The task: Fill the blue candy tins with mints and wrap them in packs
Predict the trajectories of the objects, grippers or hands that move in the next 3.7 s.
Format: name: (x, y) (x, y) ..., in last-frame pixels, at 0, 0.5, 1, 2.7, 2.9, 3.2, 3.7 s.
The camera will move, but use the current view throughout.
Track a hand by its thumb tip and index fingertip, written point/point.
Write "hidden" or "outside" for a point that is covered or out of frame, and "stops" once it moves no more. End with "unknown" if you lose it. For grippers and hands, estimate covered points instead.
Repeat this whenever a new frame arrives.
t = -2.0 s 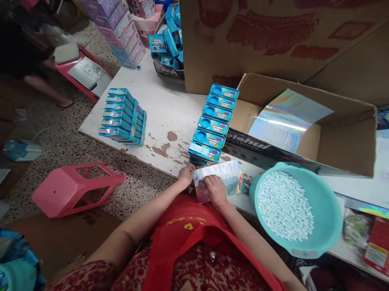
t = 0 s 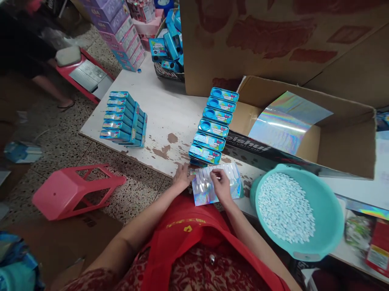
left hand: (192, 176)/(189, 167) (192, 174)/(193, 171) (190, 172)/(193, 169) (193, 124)/(200, 123) (179, 146)/(181, 149) (195, 179)/(191, 180) (199, 176)/(195, 176)
right hand: (213, 172)/(213, 172) (197, 177)/(196, 169) (198, 184)/(198, 186) (217, 126)/(231, 123) (234, 138)/(240, 135) (229, 180)/(236, 176) (231, 187)/(236, 184)

